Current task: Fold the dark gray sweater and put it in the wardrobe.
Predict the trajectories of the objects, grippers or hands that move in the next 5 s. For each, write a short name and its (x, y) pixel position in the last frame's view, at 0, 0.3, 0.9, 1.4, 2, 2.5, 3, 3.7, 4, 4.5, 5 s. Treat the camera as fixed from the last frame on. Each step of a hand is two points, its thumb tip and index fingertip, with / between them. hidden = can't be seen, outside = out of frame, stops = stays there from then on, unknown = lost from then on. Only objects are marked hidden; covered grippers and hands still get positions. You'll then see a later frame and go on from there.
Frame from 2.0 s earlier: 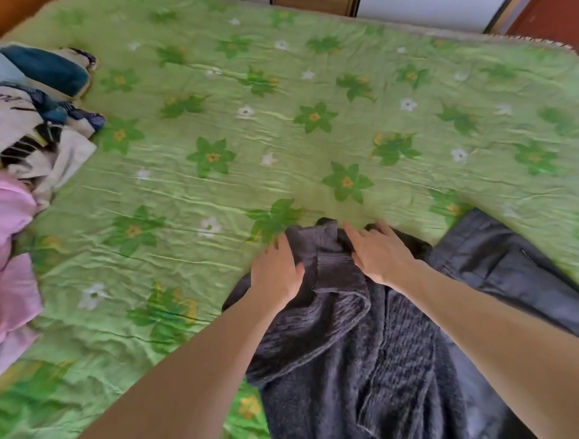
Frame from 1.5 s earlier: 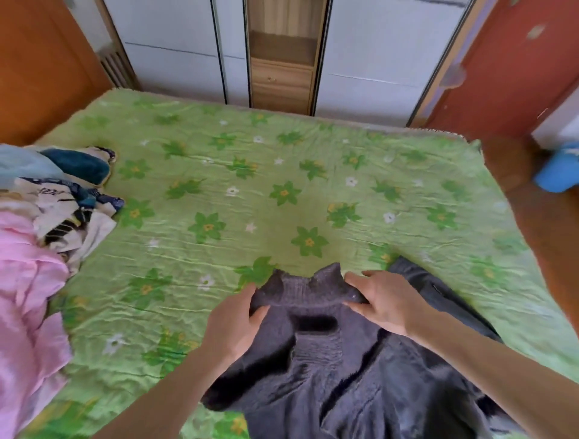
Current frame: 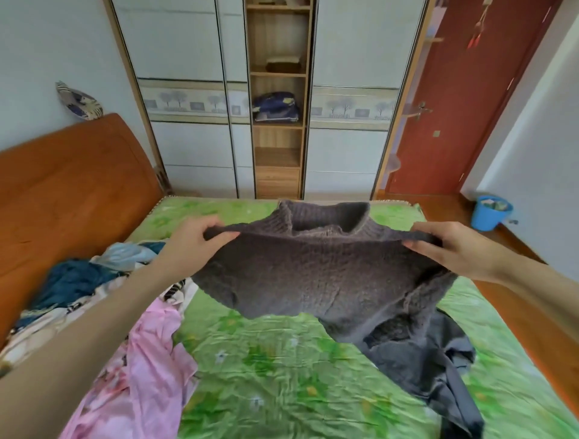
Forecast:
dark gray knit sweater: (326, 276) (316, 333) (318, 410) (309, 384) (306, 389) (306, 398) (308, 403) (315, 394) (318, 388) (318, 385) (322, 382)
left hand: (236, 232)/(223, 244) (224, 266)/(209, 270) (254, 331)/(244, 340) (261, 319)/(255, 320) (294, 354)/(288, 338) (307, 360)/(301, 346) (346, 367)/(340, 352) (370, 372)/(360, 353) (375, 370)/(364, 352) (385, 377)/(378, 358) (391, 376)/(381, 357)
right hand: (405, 238)/(412, 247) (408, 276)/(409, 287) (363, 323)/(370, 330) (346, 314)/(351, 316) (313, 352)/(315, 335) (352, 356)/(352, 341) (360, 360)/(361, 356) (410, 374)/(421, 380) (438, 375)/(442, 380) (466, 389)/(469, 386) (477, 387)/(480, 391)

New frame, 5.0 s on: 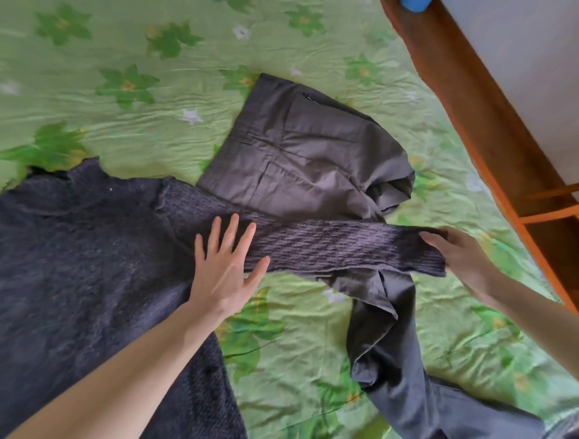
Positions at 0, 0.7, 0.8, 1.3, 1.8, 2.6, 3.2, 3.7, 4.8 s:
dark gray knit sweater: (90, 326) (63, 382) (52, 389) (54, 373) (73, 355) outside outside outside outside
left hand: (266, 257)/(252, 223) (130, 275)/(138, 274) (93, 280)/(99, 280) outside outside outside outside outside outside
right hand: (417, 236)/(421, 242) (163, 316)/(138, 292) (177, 296)/(158, 277) (176, 255)/(190, 220) (157, 255)/(180, 218) outside outside outside outside

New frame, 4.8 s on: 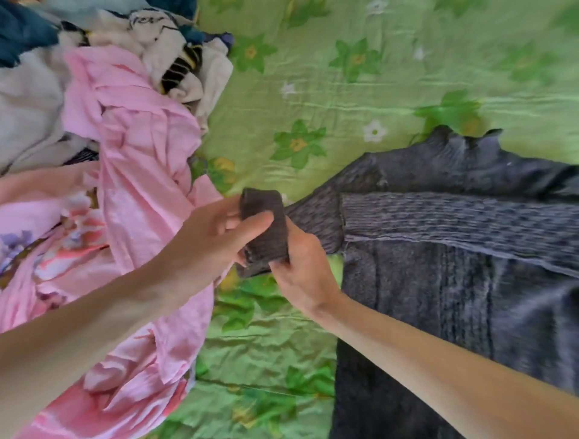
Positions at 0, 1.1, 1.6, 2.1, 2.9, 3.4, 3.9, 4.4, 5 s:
dark gray knit sweater: (466, 308) (471, 305) (468, 293) (472, 287) (468, 325) (471, 327) (471, 334) (468, 385) (482, 393)
left hand: (275, 223)/(276, 208) (392, 180)/(373, 184) (413, 215)/(406, 182) (414, 174)/(393, 148) (375, 218)/(389, 198) (439, 265)/(451, 224) (439, 271)/(431, 232) (419, 391)/(413, 348) outside
right hand: (267, 247)/(261, 220) outside (527, 240)/(528, 206) (531, 194)/(529, 171) (552, 245)/(539, 230) (520, 246)/(544, 199) (532, 259)/(546, 210) (532, 423)/(536, 377) outside

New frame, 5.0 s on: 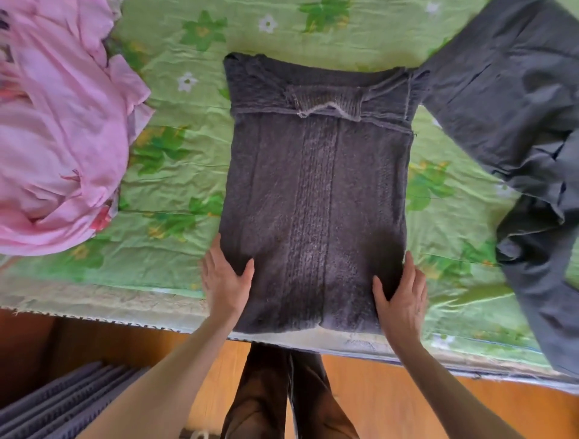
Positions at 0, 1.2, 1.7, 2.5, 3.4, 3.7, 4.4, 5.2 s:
dark gray knit sweater: (317, 199) (314, 206) (319, 182) (316, 152) (316, 151) (316, 152) (317, 153) (320, 106)
left hand: (251, 261)/(222, 241) (216, 339)/(216, 338) (214, 231)/(209, 239) (220, 120)/(238, 127) (293, 197)/(292, 170) (273, 205)/(275, 172) (233, 233)/(250, 181) (223, 122)/(222, 125)
right hand: (377, 278)/(407, 256) (388, 365)/(386, 366) (413, 262)/(416, 268) (415, 136)/(400, 140) (328, 204)/(332, 176) (355, 210)/(359, 181) (378, 241)/(371, 196) (431, 152)/(424, 145)

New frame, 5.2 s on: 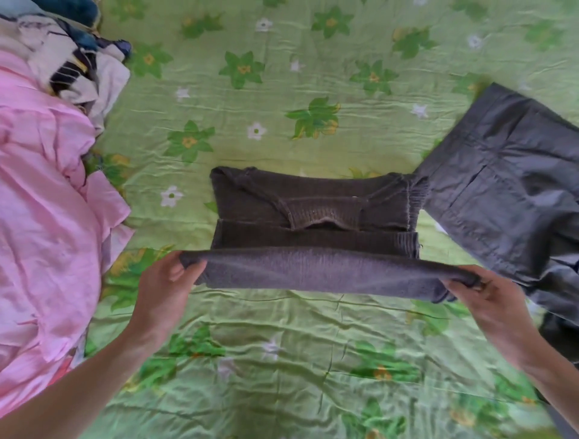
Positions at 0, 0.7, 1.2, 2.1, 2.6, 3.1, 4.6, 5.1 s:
dark gray knit sweater: (318, 237) (320, 207) (318, 208) (317, 208) (320, 209) (292, 188) (266, 200) (300, 191)
left hand: (208, 260)/(208, 264) (220, 163)/(212, 177) (280, 202)/(265, 171) (318, 204)/(316, 176) (278, 206)/(263, 176) (302, 191)/(310, 188) (243, 180)/(211, 188) (252, 163)/(242, 159)
right hand: (447, 284)/(438, 278) (421, 173)/(429, 179) (356, 208)/(375, 177) (328, 207)/(330, 183) (400, 208)/(420, 206) (340, 174)/(344, 163) (278, 187)/(314, 182) (335, 163)/(346, 163)

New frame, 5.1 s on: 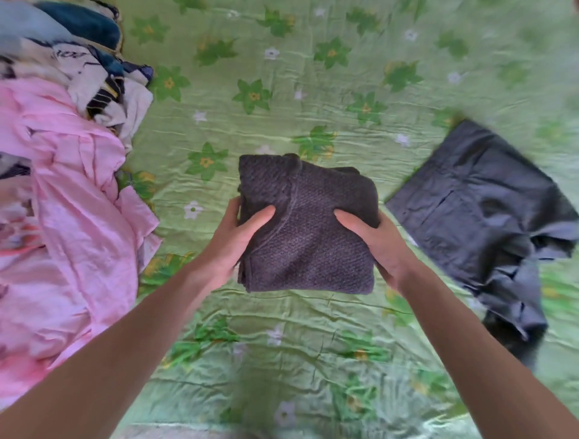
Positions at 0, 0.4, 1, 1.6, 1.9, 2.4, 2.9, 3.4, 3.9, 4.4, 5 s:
dark gray knit sweater: (308, 226) outside hidden hidden hidden hidden hidden hidden outside outside outside
left hand: (276, 209)/(264, 197) outside/(518, 188) unknown

